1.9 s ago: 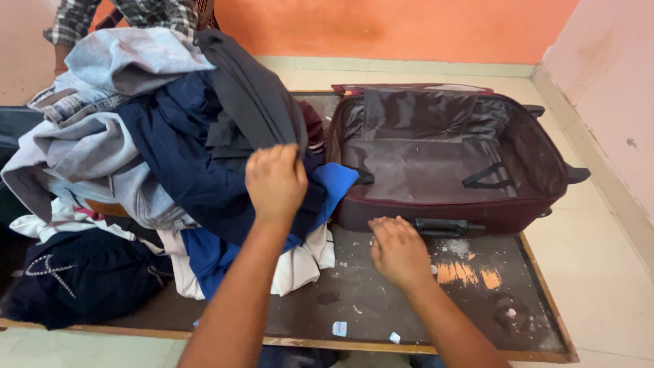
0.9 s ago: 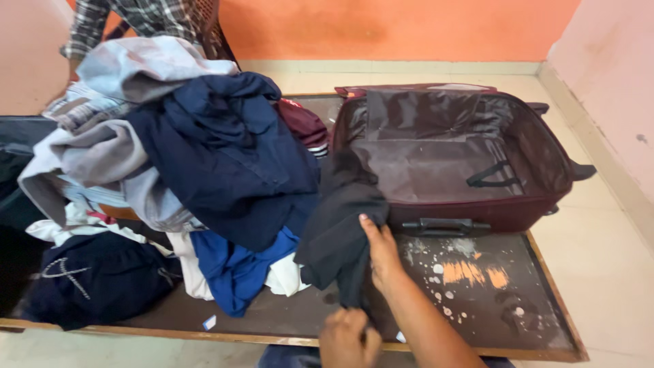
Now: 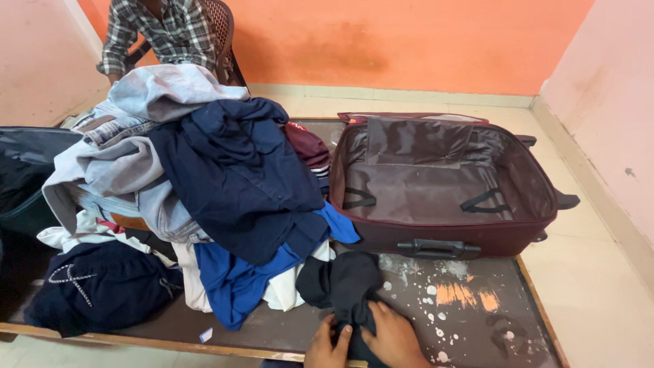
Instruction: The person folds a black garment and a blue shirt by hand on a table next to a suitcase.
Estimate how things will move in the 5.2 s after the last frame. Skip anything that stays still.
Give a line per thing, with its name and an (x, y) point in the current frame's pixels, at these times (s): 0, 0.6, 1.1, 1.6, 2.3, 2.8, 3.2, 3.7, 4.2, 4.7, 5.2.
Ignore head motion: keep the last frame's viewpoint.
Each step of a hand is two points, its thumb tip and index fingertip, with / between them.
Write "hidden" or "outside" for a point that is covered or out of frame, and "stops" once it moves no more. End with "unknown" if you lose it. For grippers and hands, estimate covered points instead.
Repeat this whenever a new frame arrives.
black shorts: (345, 294) (356, 316) (384, 332) (373, 311) (370, 327) (369, 325) (373, 323) (370, 289) (346, 257) (333, 249) (331, 277)
left hand: (347, 328)/(332, 314) (349, 325)/(331, 301) (360, 296)/(345, 281) (320, 250)/(317, 247) (332, 332)/(326, 320) (330, 329)/(326, 317) (333, 284)/(312, 277) (283, 220)/(280, 217) (244, 166)/(232, 159) (257, 202)/(238, 199) (288, 213)/(280, 207)
right hand: (364, 331)/(371, 300) (395, 304)/(390, 307) (410, 304)/(400, 305) (444, 294)/(449, 286) (413, 323)/(423, 316) (412, 320)/(420, 314) (423, 309)/(423, 302) (435, 281)/(438, 279) (459, 239)/(460, 232) (417, 232)/(410, 236) (402, 259)/(396, 256)

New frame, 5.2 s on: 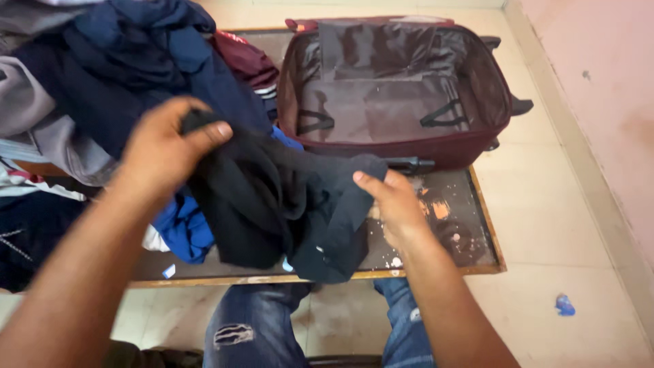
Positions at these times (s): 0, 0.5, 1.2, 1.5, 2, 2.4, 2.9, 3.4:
black shorts: (286, 199) (360, 199) (395, 232) (390, 234) (384, 236) (396, 252) (390, 245) (358, 239)
left hand: (223, 130)/(213, 123) (348, 89)/(350, 85) (373, 231)/(374, 227) (305, 222)/(311, 201) (306, 266)/(319, 247) (322, 244)/(290, 240) (320, 229)/(308, 228) (295, 241)/(278, 221)
right hand: (362, 176)/(356, 173) (438, 214)/(432, 201) (496, 246)/(510, 236) (447, 237)/(444, 210) (483, 242)/(480, 236) (500, 249)/(529, 260) (466, 263)/(501, 259) (431, 248)/(457, 225)

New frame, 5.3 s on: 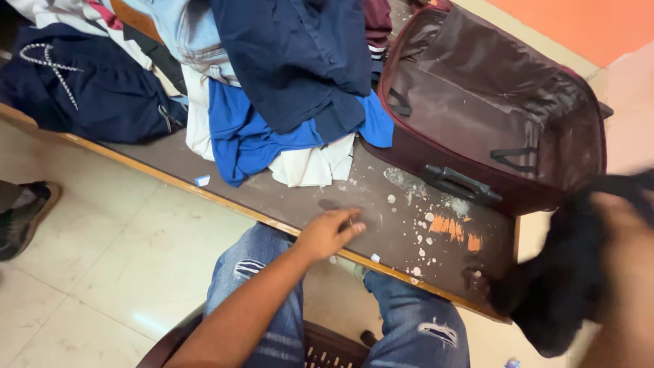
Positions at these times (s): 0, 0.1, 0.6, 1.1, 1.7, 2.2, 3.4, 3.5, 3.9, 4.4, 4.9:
black shorts: (572, 266) (523, 239) (395, 231) (408, 236) (409, 230) (395, 230) (403, 235) (402, 237) (400, 233) (403, 243) (398, 241)
left hand: (359, 228)/(356, 213) (351, 212)/(353, 214) (335, 202)/(317, 198) (312, 225)/(325, 206) (325, 203)/(335, 194) (320, 200)/(302, 189) (337, 192)/(346, 174) (342, 187)/(356, 165) (348, 167)/(350, 163) (340, 193)/(347, 188) (347, 245)/(363, 209)
right hand: (563, 204)/(593, 198) (483, 190)/(506, 182) (407, 229)/(420, 214) (365, 284)/(379, 258) (377, 247)/(387, 242) (447, 258)/(466, 246) (476, 241)/(488, 231) (467, 233)/(479, 217) (463, 233)/(469, 220) (481, 287)/(486, 274) (429, 276)/(447, 247)

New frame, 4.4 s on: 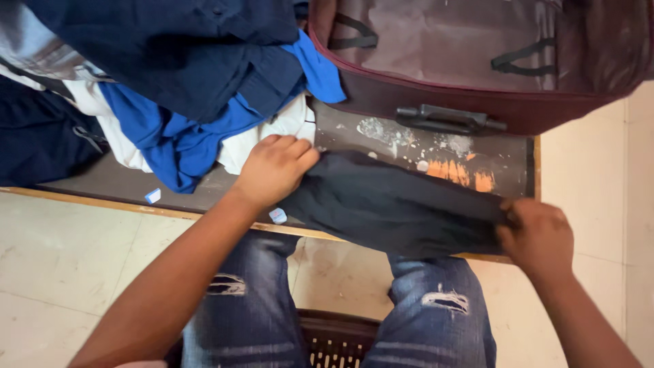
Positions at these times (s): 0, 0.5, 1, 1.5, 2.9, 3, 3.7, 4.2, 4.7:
black shorts: (393, 204) (386, 203) (389, 204) (387, 205) (394, 180) (395, 181) (392, 185) (398, 182) (398, 185)
left hand: (301, 169)/(308, 160) (328, 223)/(337, 177) (324, 205)/(323, 168) (308, 180)/(297, 160) (310, 126)/(296, 111) (313, 133)/(297, 112) (282, 216)/(285, 211) (317, 129)/(305, 118) (317, 166)/(279, 166)
right hand: (497, 228)/(501, 213) (431, 234)/(448, 195) (435, 233)/(446, 201) (469, 221)/(493, 195) (509, 168)/(521, 164) (500, 169)/(520, 159) (500, 260)/(503, 249) (520, 186)/(530, 186) (489, 210)/(512, 222)

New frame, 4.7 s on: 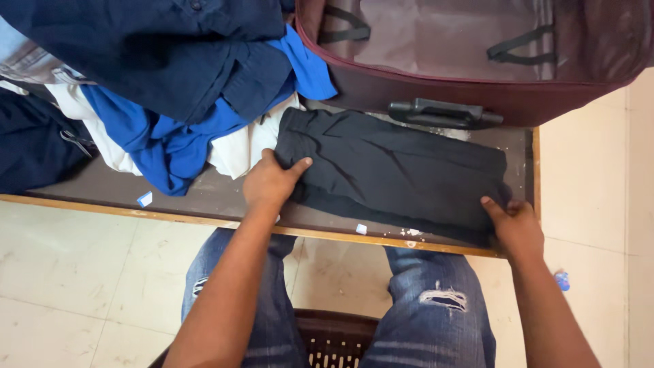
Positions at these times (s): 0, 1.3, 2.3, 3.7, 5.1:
black shorts: (393, 176) (395, 167) (403, 165) (410, 174) (384, 164)
left hand: (310, 159)/(272, 161) (313, 141)/(278, 145) (342, 150)/(329, 135) (355, 168)/(330, 157) (363, 168)/(357, 160)
right hand: (486, 199)/(511, 210) (485, 181)/(510, 190) (467, 192)/(502, 169) (432, 173)/(461, 155) (377, 164)/(386, 159)

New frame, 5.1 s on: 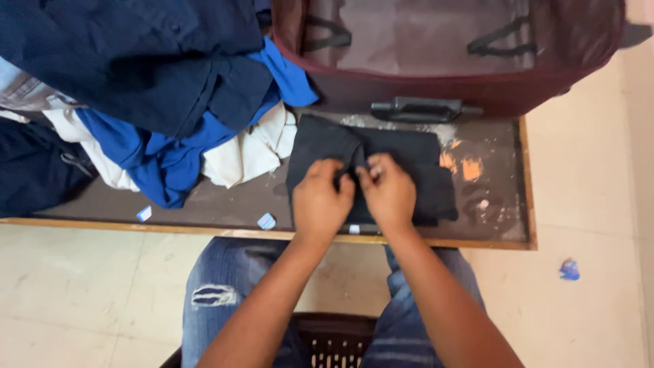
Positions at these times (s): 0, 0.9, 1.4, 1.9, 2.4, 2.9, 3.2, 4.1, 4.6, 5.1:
left hand: (346, 180)/(340, 172) (358, 222)/(348, 193) (354, 221)/(348, 199) (355, 219)/(350, 192) (356, 218)/(352, 196) (356, 218)/(352, 190) (355, 218)/(351, 190) (371, 192)/(358, 153) (352, 193)/(342, 156) (313, 169)/(291, 164)
right hand: (363, 175)/(371, 169) (339, 171)/(349, 142) (343, 172)/(349, 141) (343, 159)/(354, 140) (338, 166)/(345, 135) (420, 143)/(445, 122) (444, 179)/(457, 181) (384, 173)/(403, 150) (373, 176)/(391, 150) (415, 177)/(440, 173)

